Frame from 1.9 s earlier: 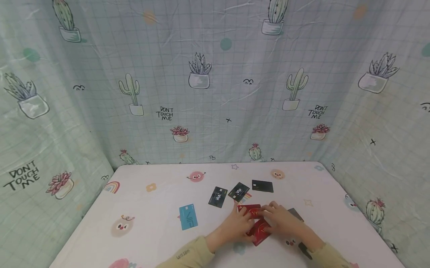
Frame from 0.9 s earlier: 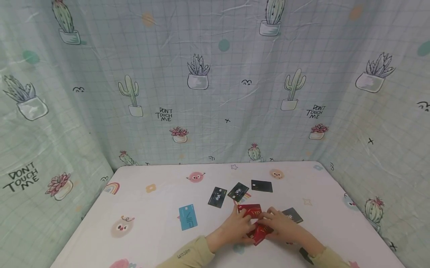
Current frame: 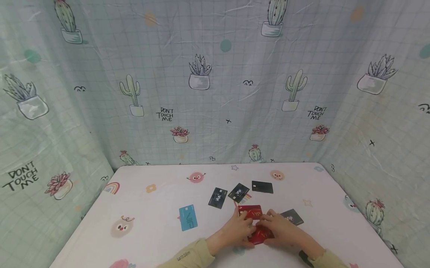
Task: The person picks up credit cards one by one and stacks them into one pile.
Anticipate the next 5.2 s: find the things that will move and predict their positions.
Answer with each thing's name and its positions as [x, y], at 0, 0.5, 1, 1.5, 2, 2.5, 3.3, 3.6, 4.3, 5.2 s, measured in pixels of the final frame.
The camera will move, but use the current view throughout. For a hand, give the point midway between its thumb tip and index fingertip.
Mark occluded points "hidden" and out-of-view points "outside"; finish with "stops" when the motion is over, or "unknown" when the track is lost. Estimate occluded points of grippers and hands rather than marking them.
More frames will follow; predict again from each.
red VIP card: [260, 234] [260, 234] [260, 234] [260, 234] [260, 234] [261, 235] [260, 232] [259, 230] [258, 227] [255, 219]
left hand: [255, 239] [253, 239] [253, 239] [253, 238] [253, 238] [253, 238] [253, 234] [253, 231] [251, 229] [247, 221]
right hand: [258, 235] [262, 236] [264, 236] [263, 236] [263, 235] [264, 236] [262, 234] [262, 234] [261, 229] [258, 222]

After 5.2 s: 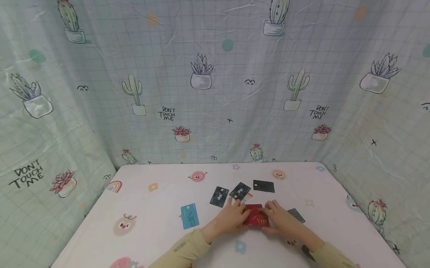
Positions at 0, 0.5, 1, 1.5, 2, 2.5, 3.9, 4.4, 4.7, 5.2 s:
red VIP card: [256, 218] [254, 213] stops
left hand: [248, 220] [246, 216] [245, 212] [245, 211] [245, 212] [245, 213] [245, 215] [245, 214] [245, 214] [245, 207]
right hand: [259, 221] [257, 216] [257, 211] [258, 210] [257, 210] [256, 210] [257, 213] [257, 212] [256, 212] [256, 207]

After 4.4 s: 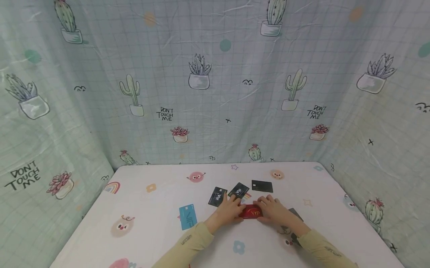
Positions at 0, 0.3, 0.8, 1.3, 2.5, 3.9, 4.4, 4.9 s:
left hand: [244, 214] [244, 214] [243, 207] [237, 201] [235, 192] [235, 196] stops
right hand: [255, 212] [254, 212] [254, 207] [252, 202] [245, 190] [240, 194] [241, 195] [242, 196]

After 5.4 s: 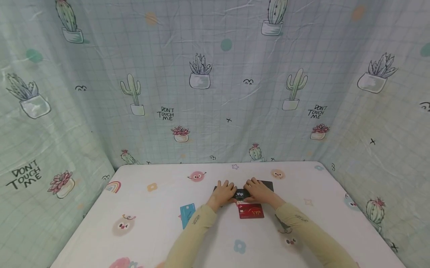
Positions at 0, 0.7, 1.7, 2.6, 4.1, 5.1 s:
black VIP card: [240, 194] [240, 194] [241, 193] [244, 197] [250, 206] [252, 209]
left hand: [235, 195] [235, 195] [237, 195] [239, 199] [243, 208] [244, 212]
right hand: [243, 196] [242, 195] [243, 194] [247, 198] [252, 206] [257, 209]

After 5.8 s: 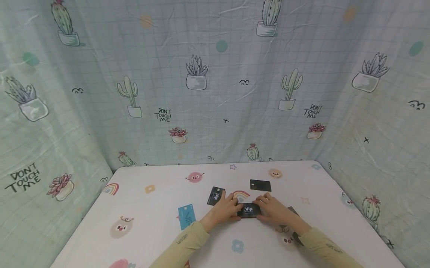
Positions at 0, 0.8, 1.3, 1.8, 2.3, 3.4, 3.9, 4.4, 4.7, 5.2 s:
left hand: [241, 213] [241, 213] [241, 213] [241, 213] [241, 213] [241, 212] [241, 211] [238, 209] [231, 206] [220, 203]
right hand: [253, 211] [254, 211] [254, 211] [253, 210] [253, 210] [254, 210] [252, 209] [250, 205] [248, 202] [241, 201]

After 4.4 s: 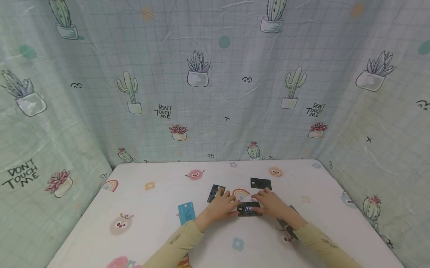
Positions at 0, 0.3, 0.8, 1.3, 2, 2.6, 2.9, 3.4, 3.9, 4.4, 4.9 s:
left hand: [238, 207] [232, 204] [220, 201] [217, 198] [218, 200] [215, 197] stops
right hand: [251, 204] [248, 201] [242, 200] [232, 195] [223, 194] stops

